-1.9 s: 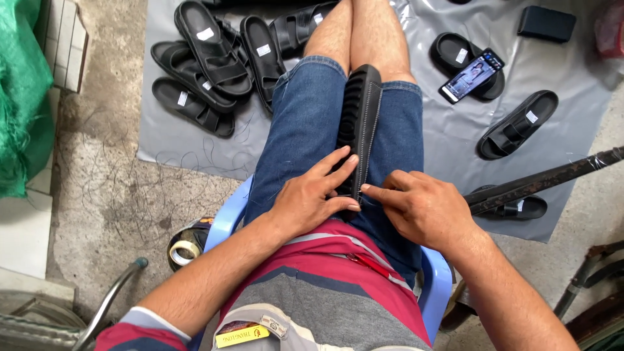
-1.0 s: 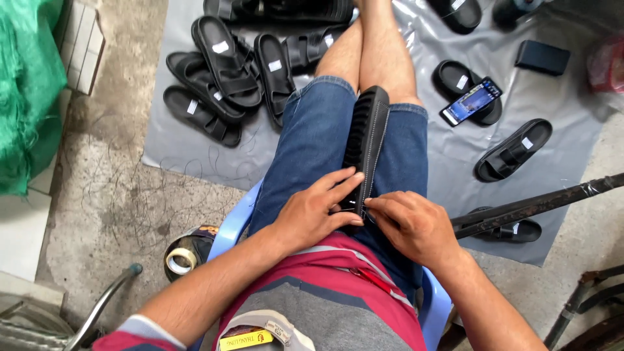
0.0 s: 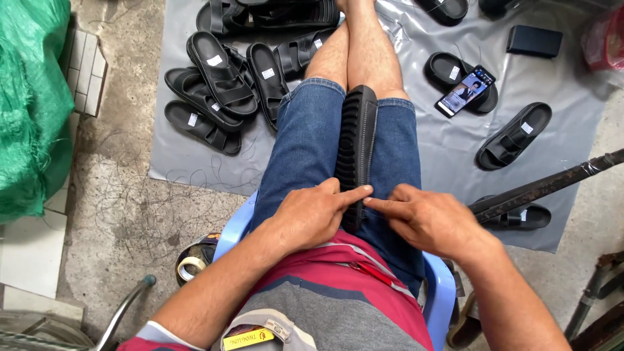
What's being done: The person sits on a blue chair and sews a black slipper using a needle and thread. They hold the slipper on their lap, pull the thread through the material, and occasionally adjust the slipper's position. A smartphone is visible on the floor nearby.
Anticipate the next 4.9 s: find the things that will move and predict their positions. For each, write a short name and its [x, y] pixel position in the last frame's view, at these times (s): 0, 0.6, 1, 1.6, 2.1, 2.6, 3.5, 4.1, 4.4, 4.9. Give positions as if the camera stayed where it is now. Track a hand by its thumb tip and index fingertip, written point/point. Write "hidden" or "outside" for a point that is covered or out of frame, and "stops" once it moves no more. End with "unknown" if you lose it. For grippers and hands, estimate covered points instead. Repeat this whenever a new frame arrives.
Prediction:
sewing awl needle: hidden hidden hidden [379, 199] [382, 193] [381, 200] hidden hidden hidden [361, 197]
thin white thread: [362, 200] [373, 195] [361, 215] [368, 209] [355, 205] [343, 202] [364, 204] stops
left hand: [337, 206]/[365, 189] [362, 203]/[365, 199] [354, 216]/[358, 214] [333, 208]/[342, 190] [341, 241]/[356, 231] [333, 205]/[345, 187] [351, 215]/[354, 167] [350, 215]/[353, 169] [355, 214]/[355, 166] [357, 215]/[357, 166]
right hand: [397, 219]/[374, 200] [391, 221]/[386, 185] [372, 216]/[374, 218] [376, 199]/[375, 192] [364, 188]/[362, 183] [367, 197]/[363, 190] [384, 199]/[363, 192] [389, 203]/[363, 195] [389, 208]/[361, 193] [372, 202]/[362, 194]

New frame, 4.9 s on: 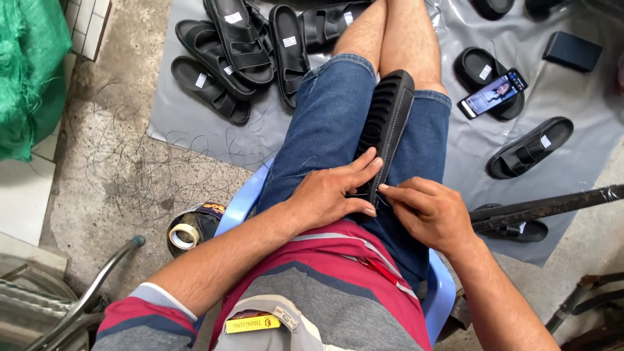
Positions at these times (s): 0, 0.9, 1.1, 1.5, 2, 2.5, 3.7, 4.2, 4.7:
sewing awl needle: [380, 193] [383, 193] [381, 191] [387, 191] [401, 193] hidden [401, 192] [410, 187] [387, 184]
thin white thread: [382, 201] [376, 199] [365, 187] [378, 197] [387, 193] [377, 198] hidden [378, 191] [385, 194]
left hand: [376, 211]/[383, 159] [366, 209]/[374, 203] [358, 189]/[365, 171] [353, 196]/[382, 179] [378, 197]/[382, 192] [368, 214]/[372, 208] [370, 225]/[379, 179] [315, 169]/[325, 172] [373, 204]/[383, 150]
right hand: [391, 199]/[382, 190] [389, 199]/[383, 190] [389, 201]/[383, 190] [421, 216]/[397, 189] [399, 218]/[399, 179] [401, 205]/[399, 205] [387, 181]/[389, 177] [408, 205]/[402, 179] [413, 195]/[389, 182]

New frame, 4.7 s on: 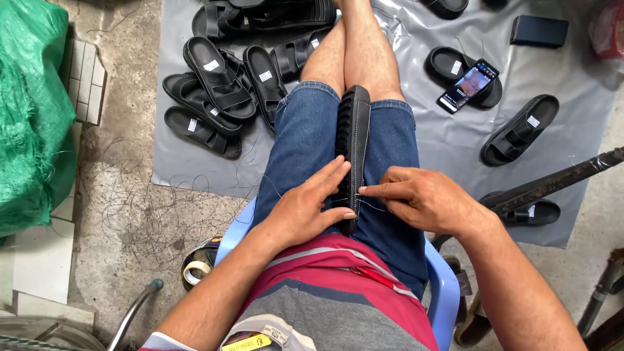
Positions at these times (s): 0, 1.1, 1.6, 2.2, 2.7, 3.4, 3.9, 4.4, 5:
black slipper with white stitching: [352, 158] [353, 153] [349, 156] [352, 157] [349, 158] [352, 174] [358, 199] [362, 181] [366, 176]
thin white thread: [367, 203] [367, 203] [347, 202] [351, 197] [373, 205] [353, 203] [347, 231] [361, 228] [349, 226]
left hand: [350, 214]/[349, 163] [355, 211]/[349, 162] [320, 211]/[323, 207] [343, 203]/[351, 179] [360, 216]/[362, 182] [349, 237]/[355, 229] [345, 274]/[352, 268] [343, 248]/[355, 233] [322, 281]/[337, 287]
right hand: [386, 200]/[361, 192] [371, 201]/[360, 193] [371, 201]/[364, 194] [365, 203]/[358, 194] [416, 210]/[387, 186] [371, 216]/[375, 219] [362, 272]/[362, 270] [611, 191]/[602, 173] [373, 219]/[369, 212]

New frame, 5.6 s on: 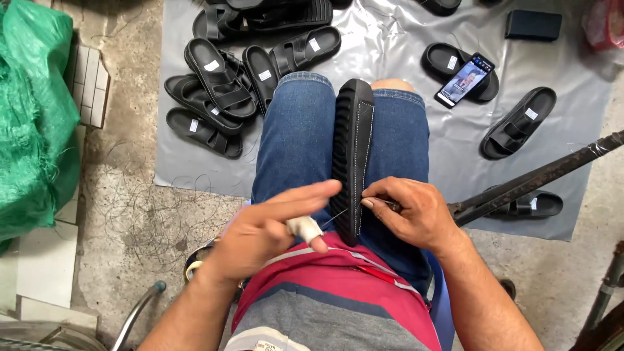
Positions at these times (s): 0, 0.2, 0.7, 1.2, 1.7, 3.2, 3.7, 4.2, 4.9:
sewing awl needle: [385, 204] [387, 209] [388, 208] [364, 203] [362, 205] hidden [359, 204] [353, 207] [340, 204]
thin white thread: [336, 214] [343, 212] [336, 202] [358, 210] [358, 210] [358, 210] [358, 210] [346, 210] [344, 203]
left hand: [296, 240]/[323, 217] [345, 238]/[349, 192] [233, 158]/[244, 170] [356, 227]/[350, 169] [355, 225]/[350, 171] [345, 233]/[339, 181] [354, 225]/[346, 170] [311, 222]/[317, 217] [326, 217]/[329, 192]
right hand: [367, 200]/[368, 196] [367, 200]/[365, 199] [394, 220]/[379, 201] [389, 209]/[368, 203] [391, 211]/[366, 205] [386, 223]/[357, 209] [373, 211]/[363, 203] [366, 212]/[358, 207] [357, 211]/[344, 204]

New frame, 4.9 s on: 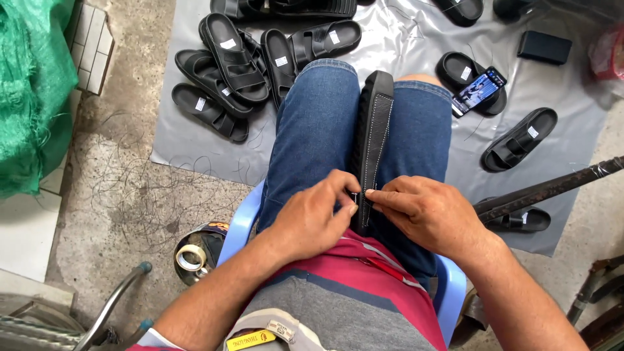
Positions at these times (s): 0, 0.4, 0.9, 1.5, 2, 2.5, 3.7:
sewing awl needle: [365, 195] [380, 200] [402, 206] [395, 202] [389, 199] [396, 197] [371, 192]
thin white thread: [356, 197] [389, 202] [367, 197] [370, 203] [351, 211] hidden [361, 200]
left hand: [350, 207]/[357, 182] [359, 217]/[372, 182] [365, 204]/[369, 197] [345, 225]/[356, 217] [339, 238]/[343, 245] [343, 203]/[364, 182] [358, 210]/[359, 156]
right hand: [382, 204]/[368, 195] [446, 215]/[413, 182] [378, 209]/[374, 205] [609, 156]/[609, 157] [376, 195]/[375, 188] [378, 193]/[374, 186] [400, 201]/[373, 187]

